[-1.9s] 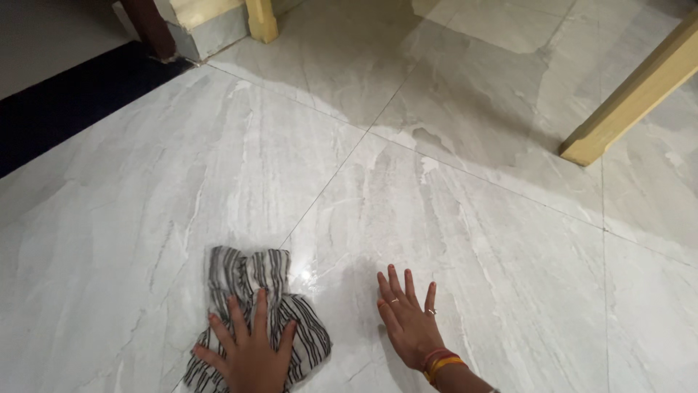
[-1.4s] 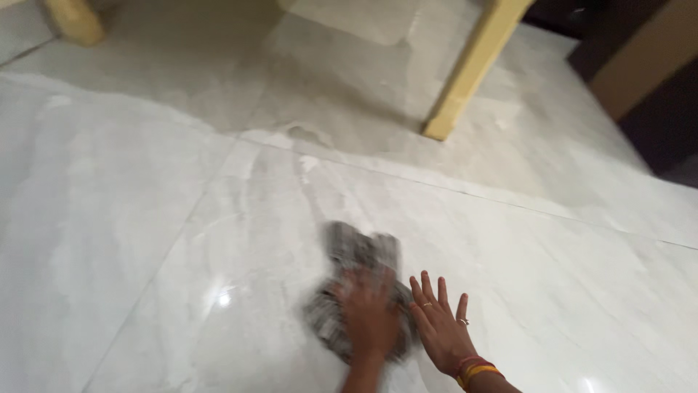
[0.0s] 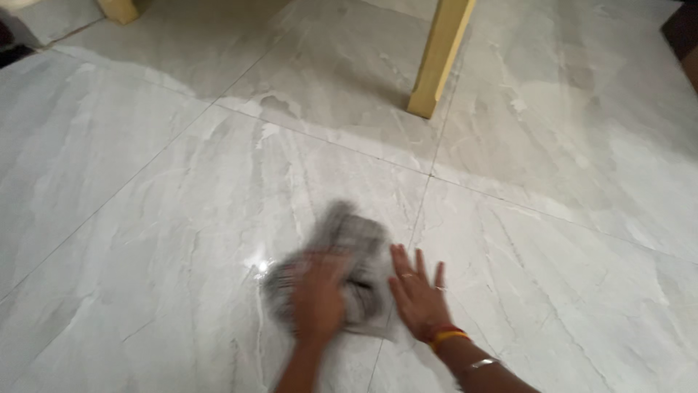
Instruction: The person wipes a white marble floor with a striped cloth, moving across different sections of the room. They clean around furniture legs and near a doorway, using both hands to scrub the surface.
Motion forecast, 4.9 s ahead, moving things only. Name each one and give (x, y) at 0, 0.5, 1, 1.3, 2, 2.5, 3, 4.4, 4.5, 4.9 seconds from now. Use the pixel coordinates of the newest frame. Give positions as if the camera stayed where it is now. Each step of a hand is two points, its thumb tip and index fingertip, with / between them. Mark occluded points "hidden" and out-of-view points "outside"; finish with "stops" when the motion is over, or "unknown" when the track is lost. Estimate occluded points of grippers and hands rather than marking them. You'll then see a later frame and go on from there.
black and white striped cloth: (333, 275) (270, 307) (181, 326) outside hidden hidden outside (330, 298) (353, 302) (192, 371)
left hand: (335, 289)/(337, 258) (313, 316)/(300, 280) (212, 319)/(194, 285) outside unknown
right hand: (391, 280)/(395, 249) (311, 289)/(310, 259) (248, 328)/(241, 288) outside unknown

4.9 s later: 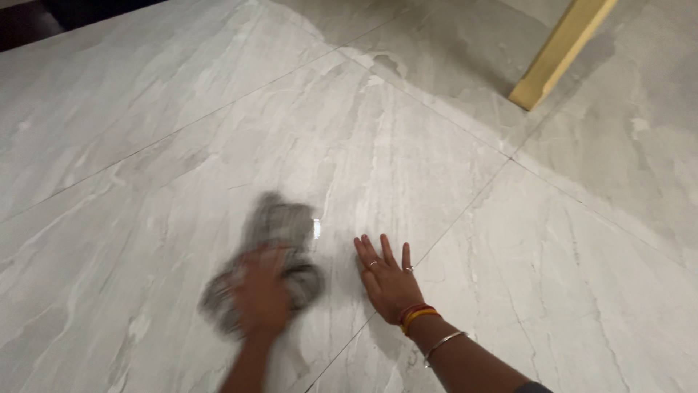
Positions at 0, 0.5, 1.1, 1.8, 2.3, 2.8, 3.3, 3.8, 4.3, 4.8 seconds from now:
black and white striped cloth: (267, 267) (263, 296) (87, 370) outside outside (306, 368) outside outside outside outside
left hand: (284, 285)/(281, 246) (299, 295)/(288, 262) (116, 359)/(94, 330) outside outside (350, 390)/(336, 342) outside outside outside outside
right hand: (368, 272)/(359, 240) (329, 282)/(323, 248) (217, 361)/(211, 317) outside outside/(231, 391) outside/(332, 353) outside outside outside outside

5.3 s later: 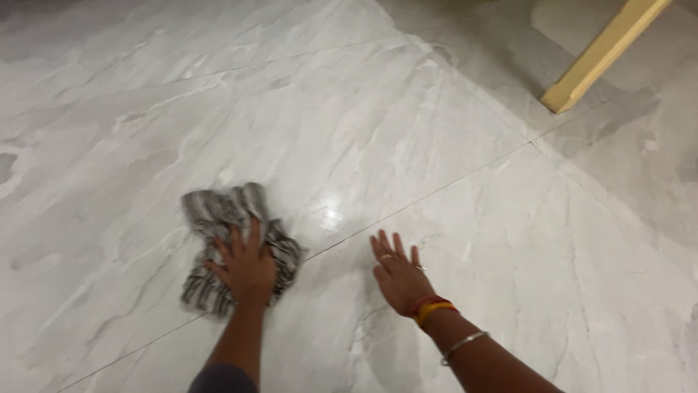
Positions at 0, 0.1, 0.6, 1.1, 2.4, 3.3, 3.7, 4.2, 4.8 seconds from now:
black and white striped cloth: (238, 249) (288, 240) (410, 219) (431, 213) (562, 177) (632, 234) outside outside (440, 199)
left hand: (267, 246)/(253, 218) (312, 239)/(301, 212) (435, 225)/(422, 198) (454, 214)/(441, 190) (578, 198)/(592, 179) (648, 250)/(661, 231) outside outside (458, 200)/(446, 179)
right hand: (379, 268)/(375, 237) (421, 265)/(417, 236) (507, 237)/(503, 215) (522, 223)/(519, 203) (615, 249)/(636, 220) outside outside outside (591, 231)/(600, 217)

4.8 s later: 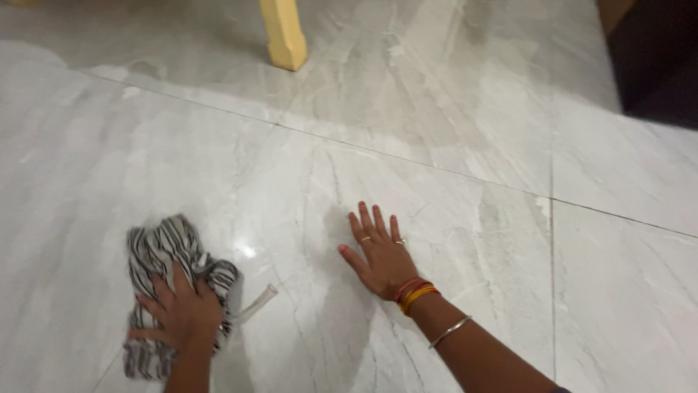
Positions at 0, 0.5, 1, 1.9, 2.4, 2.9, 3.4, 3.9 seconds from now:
black and white striped cloth: (177, 297) (340, 293) (130, 364) outside (259, 314) outside (344, 359) outside
left hand: (205, 279)/(176, 260) (368, 312)/(365, 271) (157, 360)/(137, 325) outside/(68, 371) (298, 313)/(289, 279) outside (373, 372)/(366, 329) outside/(184, 387)
right hand: (342, 250)/(353, 213) (371, 263)/(380, 228) (255, 323)/(262, 277) outside/(210, 391) outside/(514, 384) outside outside outside

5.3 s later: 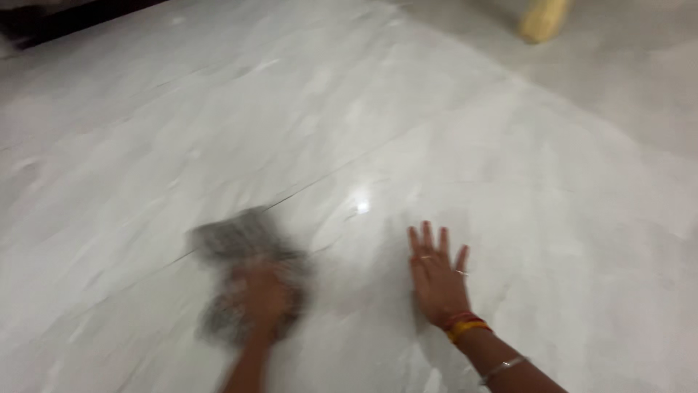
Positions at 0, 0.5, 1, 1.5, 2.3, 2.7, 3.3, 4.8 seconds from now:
black and white striped cloth: (251, 275) (253, 283) outside outside outside (211, 367) (474, 354) outside
left hand: (302, 260)/(290, 239) (275, 288)/(272, 257) outside outside outside (233, 354)/(223, 322) (505, 372)/(500, 340) outside
right hand: (416, 260)/(415, 228) (296, 321)/(298, 282) outside/(116, 391) outside outside outside outside outside

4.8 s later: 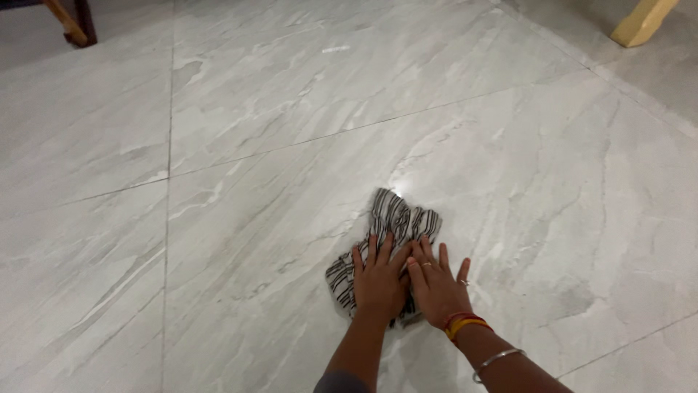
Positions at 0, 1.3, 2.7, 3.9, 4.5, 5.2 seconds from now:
black and white striped cloth: (386, 258) (358, 296) (526, 320) (343, 375) (464, 317) (665, 250)
left hand: (407, 272)/(403, 242) (393, 313)/(386, 274) (551, 340)/(558, 311) (369, 359)/(345, 332) (507, 304)/(467, 273) outside/(681, 224)
right hand: (410, 266)/(417, 241) (472, 375)/(487, 338) (571, 363)/(573, 329) (444, 352)/(440, 311) (641, 337)/(633, 303) outside

